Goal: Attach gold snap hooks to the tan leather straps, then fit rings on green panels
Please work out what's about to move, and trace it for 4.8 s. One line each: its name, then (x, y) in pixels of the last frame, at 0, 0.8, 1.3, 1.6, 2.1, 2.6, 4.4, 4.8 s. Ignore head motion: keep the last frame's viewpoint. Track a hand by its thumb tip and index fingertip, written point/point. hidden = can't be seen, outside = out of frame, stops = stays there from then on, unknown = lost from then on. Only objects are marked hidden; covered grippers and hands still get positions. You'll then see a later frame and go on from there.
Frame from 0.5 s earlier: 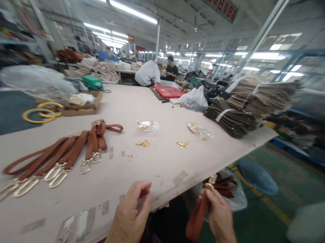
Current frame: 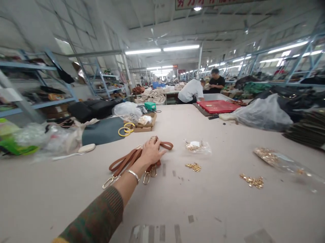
tan leather strap with gold snap hook: hidden hidden (131, 178) (120, 179) (147, 222) (159, 232) (217, 242) (196, 213)
tan leather strap with gold snap hook: hidden (151, 161) (151, 172) stops
tan leather strap with gold snap hook: (134, 176) (124, 201) (120, 197) stops
tan leather strap with gold snap hook: (124, 176) (116, 199) (114, 183) stops
tan leather strap with gold snap hook: (124, 167) (105, 194) (106, 194) stops
left hand: (164, 150)/(161, 143) (142, 178)/(152, 173) (136, 164)/(139, 160) (120, 158)/(122, 152) (129, 213)/(140, 194) (157, 234)/(160, 234) outside/(216, 230) (202, 216)/(201, 206)

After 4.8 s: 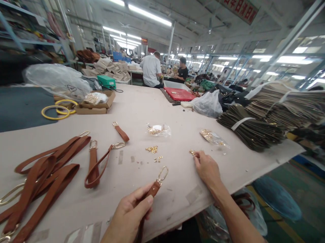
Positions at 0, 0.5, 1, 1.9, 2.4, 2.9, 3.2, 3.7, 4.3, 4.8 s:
tan leather strap with gold snap hook: (151, 194) (151, 199) (154, 201) (187, 240) (246, 209) hidden hidden hidden hidden hidden
tan leather strap with gold snap hook: (102, 164) (102, 164) (102, 164) (102, 164) (106, 155) (93, 180) (91, 205) (105, 223) (104, 229) (125, 221)
left hand: (156, 196)/(158, 185) (157, 197)/(159, 198) (156, 203)/(163, 201) (157, 205)/(157, 201) (115, 154)/(112, 155) (112, 157)/(116, 155) (114, 177)/(120, 170) (125, 203)/(128, 190) (119, 215)/(126, 194) (134, 223)/(142, 203)
right hand: (197, 158)/(196, 156) (185, 172)/(186, 172) (165, 206)/(160, 216) (199, 220)/(194, 220) (248, 203)/(254, 206) (164, 166)/(161, 164) (160, 161)/(160, 164) (165, 164)/(163, 165) (157, 161)/(156, 164) (138, 214)/(137, 214)

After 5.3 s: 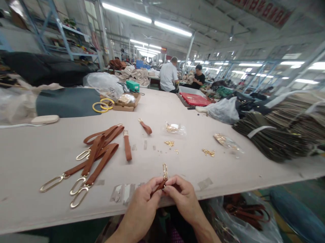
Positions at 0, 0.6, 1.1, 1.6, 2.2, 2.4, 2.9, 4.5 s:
tan leather strap with gold snap hook: (161, 186) (171, 177) (163, 171) (163, 170) (163, 175) (163, 177) (167, 180) hidden
tan leather strap with gold snap hook: (127, 147) (127, 147) (127, 147) (127, 147) (127, 147) (127, 147) (127, 147) (120, 149)
left hand: (165, 190)/(171, 180) (171, 181)/(173, 172) (167, 174)/(167, 172) (167, 173)/(168, 177) (166, 179)/(171, 178) (165, 182)/(172, 181) (169, 183)/(176, 181) (129, 136)/(131, 136)
right hand: (167, 187)/(166, 190) (201, 163)/(200, 162) (208, 155)/(205, 153) (185, 170)/(185, 170) (175, 182)/(167, 181) (175, 183)/(167, 181) (177, 182)/(174, 181) (182, 164)/(180, 156)

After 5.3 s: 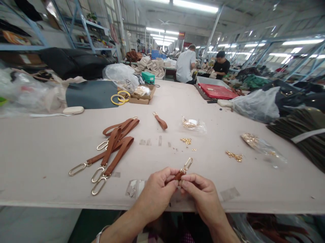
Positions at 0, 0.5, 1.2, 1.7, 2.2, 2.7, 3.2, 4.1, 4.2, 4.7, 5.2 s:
tan leather strap with gold snap hook: (178, 178) (181, 188) (179, 185) (179, 184) (178, 183) (176, 181) (180, 178) (177, 175) (176, 174) (178, 177) (183, 183)
left hand: (181, 182)/(187, 176) (183, 192)/(194, 185) (187, 188)/(184, 176) unknown
right hand: (181, 182)/(180, 182) (185, 193)/(186, 194) (233, 165)/(230, 160) (227, 150)/(221, 149) (232, 154)/(226, 152) (225, 153)/(219, 151) (221, 152)/(216, 152) (203, 166)/(202, 165) (198, 174)/(197, 173) (187, 185)/(182, 186) (190, 187)/(192, 183)

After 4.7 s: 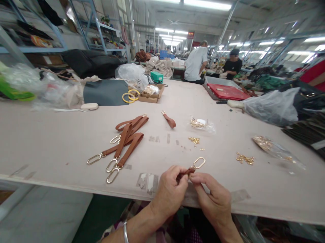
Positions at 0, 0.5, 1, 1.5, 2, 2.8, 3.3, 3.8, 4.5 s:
tan leather strap with gold snap hook: (187, 173) (192, 179) (232, 226) hidden hidden hidden hidden hidden hidden
tan leather strap with gold snap hook: (129, 151) (129, 151) (129, 151) (126, 150) (137, 150) (163, 156) (165, 156) (168, 156) (190, 162)
left hand: (186, 176)/(193, 176) (191, 183)/(200, 183) (225, 217)/(225, 214) (136, 143)/(134, 143) (132, 156)/(128, 160) (163, 175)/(161, 159) unknown
right hand: (196, 181)/(191, 182) (199, 184)/(201, 180) (240, 216)/(228, 214) unknown

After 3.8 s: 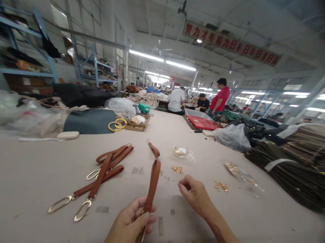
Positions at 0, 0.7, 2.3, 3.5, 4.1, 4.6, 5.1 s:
tan leather strap with gold snap hook: (152, 189) (174, 193) (177, 196) (191, 200) outside hidden hidden
tan leather strap with gold snap hook: (101, 175) (101, 175) (101, 175) (101, 175) (101, 175) (117, 175) (133, 175)
left hand: (156, 209)/(153, 203) (167, 223)/(175, 214) (172, 204)/(169, 208) (175, 228)/(182, 225) unknown
right hand: (181, 183)/(180, 187) (168, 223)/(166, 225) (209, 179)/(207, 181) (183, 223)/(192, 211) outside outside (185, 185)/(183, 177)

